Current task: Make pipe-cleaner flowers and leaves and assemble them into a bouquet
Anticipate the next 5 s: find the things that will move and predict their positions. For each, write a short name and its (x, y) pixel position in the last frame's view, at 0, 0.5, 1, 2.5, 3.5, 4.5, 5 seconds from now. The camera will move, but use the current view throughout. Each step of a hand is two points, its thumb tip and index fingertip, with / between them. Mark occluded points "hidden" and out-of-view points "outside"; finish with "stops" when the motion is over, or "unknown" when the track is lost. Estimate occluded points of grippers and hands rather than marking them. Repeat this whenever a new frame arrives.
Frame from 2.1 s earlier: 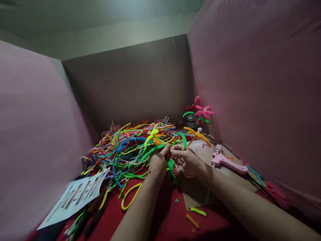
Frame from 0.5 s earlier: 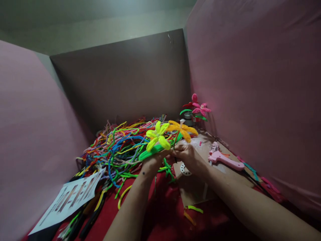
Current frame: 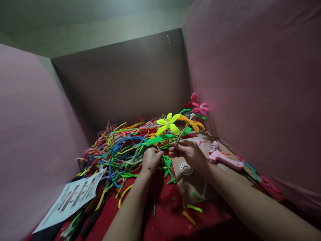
yellow and orange pipe-cleaner flower bouquet: (175, 131) (167, 138) (162, 145) (171, 133) (169, 131) (166, 136) (166, 135)
left hand: (164, 152)/(161, 157) (160, 146)/(157, 146) (161, 150)/(160, 149) (172, 148)/(171, 152) (170, 156)/(170, 154) (169, 152)/(167, 154) (168, 155)/(165, 155)
right hand: (175, 144)/(173, 146) (172, 152)/(168, 154) (168, 163)/(169, 163) (171, 148)/(174, 155) (171, 152)/(172, 157) (165, 163)/(163, 164) (166, 159)/(166, 166)

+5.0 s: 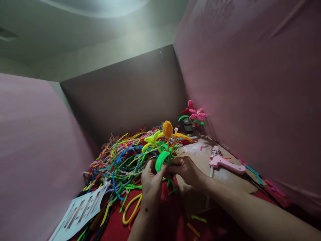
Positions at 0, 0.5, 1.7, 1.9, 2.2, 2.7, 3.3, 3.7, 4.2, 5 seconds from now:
yellow and orange pipe-cleaner flower bouquet: (165, 143) (162, 146) (164, 152) (161, 149) (159, 150) (160, 147) (163, 145) (160, 147) (157, 148) (155, 152)
left hand: (168, 163)/(165, 163) (165, 163)/(163, 156) (164, 162)/(165, 162) (168, 164)/(165, 158) (169, 165)/(166, 163) (167, 162)/(161, 154) (165, 161)/(166, 153) (161, 159)/(164, 151) (162, 161)/(163, 152) (161, 157)/(160, 164)
right hand: (166, 168)/(167, 175) (166, 171)/(168, 177) (166, 174)/(164, 178) (166, 173)/(167, 178) (167, 174)/(167, 176) (167, 168)/(172, 171) (168, 166)/(171, 170) (167, 169)/(171, 176) (165, 172)/(171, 178) (166, 174)/(168, 180)

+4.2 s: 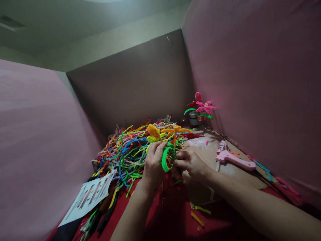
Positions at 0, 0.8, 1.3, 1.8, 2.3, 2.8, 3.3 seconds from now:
yellow and orange pipe-cleaner flower bouquet: (163, 140) (161, 144) (160, 146) (165, 139) (166, 140) (166, 143) (167, 144)
left hand: (167, 153)/(169, 144) (167, 149)/(165, 156) (164, 153)/(165, 159) (169, 155)/(171, 159) (172, 158)/(171, 165) (174, 162)/(170, 169) (175, 162)/(172, 173)
right hand: (171, 163)/(176, 170) (171, 165)/(173, 172) (169, 168)/(171, 174) (171, 162)/(170, 169) (171, 165)/(169, 168) (172, 169)/(171, 173) (171, 170)/(170, 172)

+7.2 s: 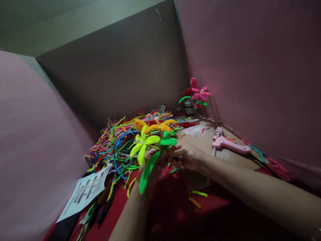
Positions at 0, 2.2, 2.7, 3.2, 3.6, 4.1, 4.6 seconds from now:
yellow and orange pipe-cleaner flower bouquet: (152, 140) (150, 140) (139, 137) (139, 136) (139, 135) (140, 135) (142, 135)
white perforated plastic ring: hidden (192, 156) (192, 156) (188, 157) (176, 143) (177, 141) (175, 139)
left hand: (167, 153)/(165, 154) (166, 153)/(162, 162) (154, 147)/(156, 157) unknown
right hand: (167, 155)/(170, 155) (166, 157)/(168, 165) (177, 147)/(175, 148) (188, 160)/(177, 150) (178, 144)/(167, 135) (178, 135)/(171, 135) (177, 137)/(178, 135)

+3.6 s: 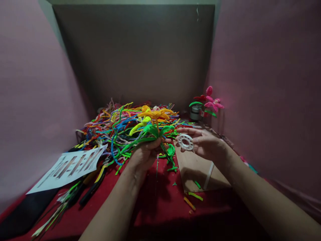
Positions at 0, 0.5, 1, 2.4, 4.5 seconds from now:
yellow and orange pipe-cleaner flower bouquet: (151, 124) (152, 124) (155, 125) (160, 129) (171, 132)
left hand: (162, 140)/(163, 140) (162, 139)/(163, 138) (166, 141)/(167, 139) (172, 146)/(172, 144) (176, 150)/(177, 147)
right hand: (192, 142)/(180, 131) (189, 135)/(181, 133) (189, 136)/(189, 135) (181, 151)/(179, 152) unknown

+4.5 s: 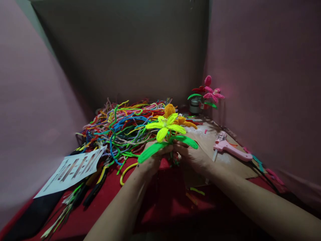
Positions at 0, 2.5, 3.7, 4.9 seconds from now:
yellow and orange pipe-cleaner flower bouquet: (168, 129) (177, 125) (174, 123) (179, 126)
left hand: (174, 147)/(175, 143) (177, 144)/(176, 148) (175, 143)/(170, 149) (176, 143)/(169, 149)

